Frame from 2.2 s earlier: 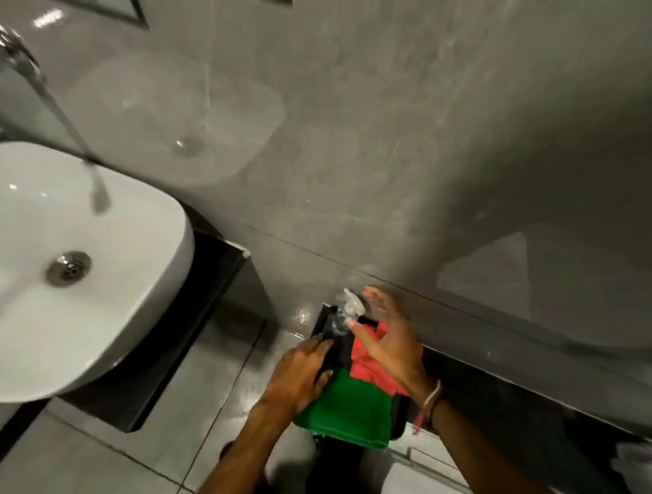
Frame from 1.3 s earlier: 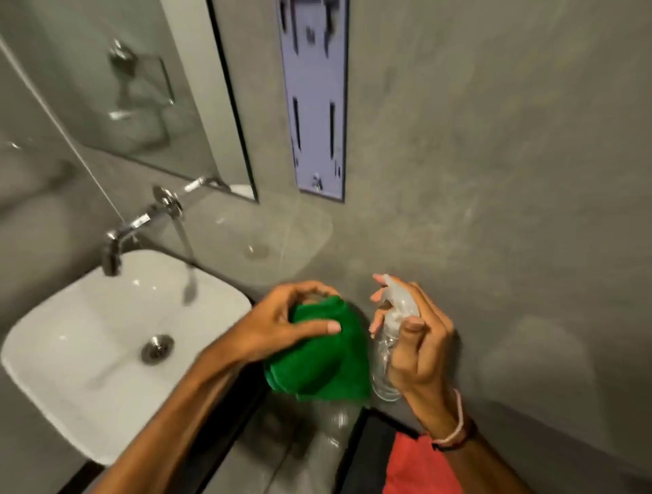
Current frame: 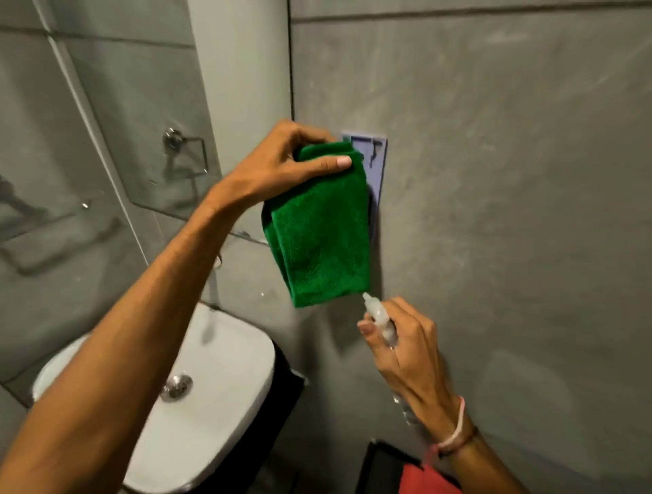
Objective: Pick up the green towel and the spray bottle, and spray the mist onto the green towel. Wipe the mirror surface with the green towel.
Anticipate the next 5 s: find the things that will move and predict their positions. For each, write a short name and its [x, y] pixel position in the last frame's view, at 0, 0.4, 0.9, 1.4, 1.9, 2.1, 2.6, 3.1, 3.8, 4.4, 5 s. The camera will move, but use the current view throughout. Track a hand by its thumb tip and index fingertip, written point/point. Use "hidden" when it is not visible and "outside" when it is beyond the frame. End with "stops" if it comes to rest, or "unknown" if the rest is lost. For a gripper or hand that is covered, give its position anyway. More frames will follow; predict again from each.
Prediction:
green towel: [320, 226] [319, 355] [300, 374] [255, 248] outside outside outside [124, 135] outside [253, 191] hidden
clear spray bottle: [392, 356] [394, 445] [395, 456] [404, 438] stops
left hand: [346, 159]/[349, 162] [343, 294]/[343, 292] [324, 327]/[326, 324] [275, 108]/[299, 119] outside outside outside [127, 131]/[103, 130] outside [270, 182]/[237, 184] unknown
right hand: [367, 307]/[370, 325] [392, 420]/[391, 409] [406, 449]/[407, 443] [284, 194]/[276, 203] outside outside outside outside outside outside unknown

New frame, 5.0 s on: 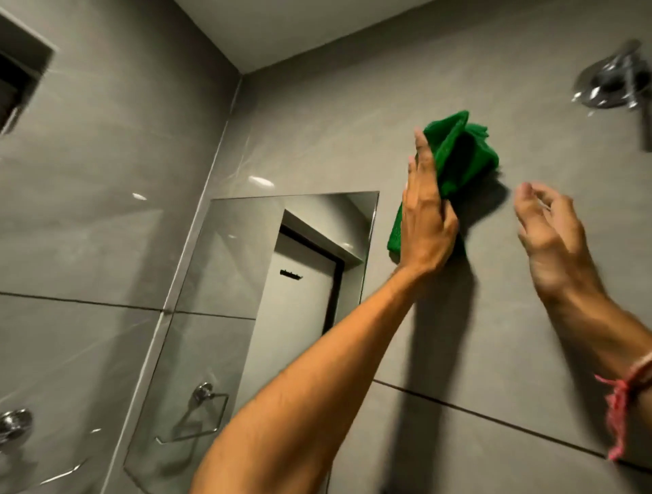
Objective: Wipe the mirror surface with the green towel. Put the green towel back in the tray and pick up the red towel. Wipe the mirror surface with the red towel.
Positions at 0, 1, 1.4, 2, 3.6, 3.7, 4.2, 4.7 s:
green towel: [446, 183] outside hidden hidden hidden hidden hidden hidden
red towel: hidden hidden hidden hidden outside [251, 391] [343, 217] [219, 247]
left hand: [434, 207]/[414, 139] outside outside unknown
right hand: [519, 184]/[523, 182] outside unknown

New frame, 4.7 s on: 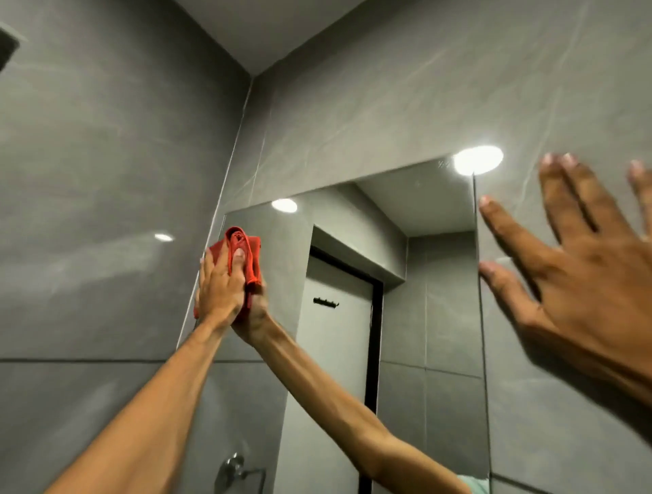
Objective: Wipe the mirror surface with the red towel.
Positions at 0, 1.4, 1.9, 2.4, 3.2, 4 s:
red towel: [235, 270] hidden outside [428, 238] [415, 384] outside

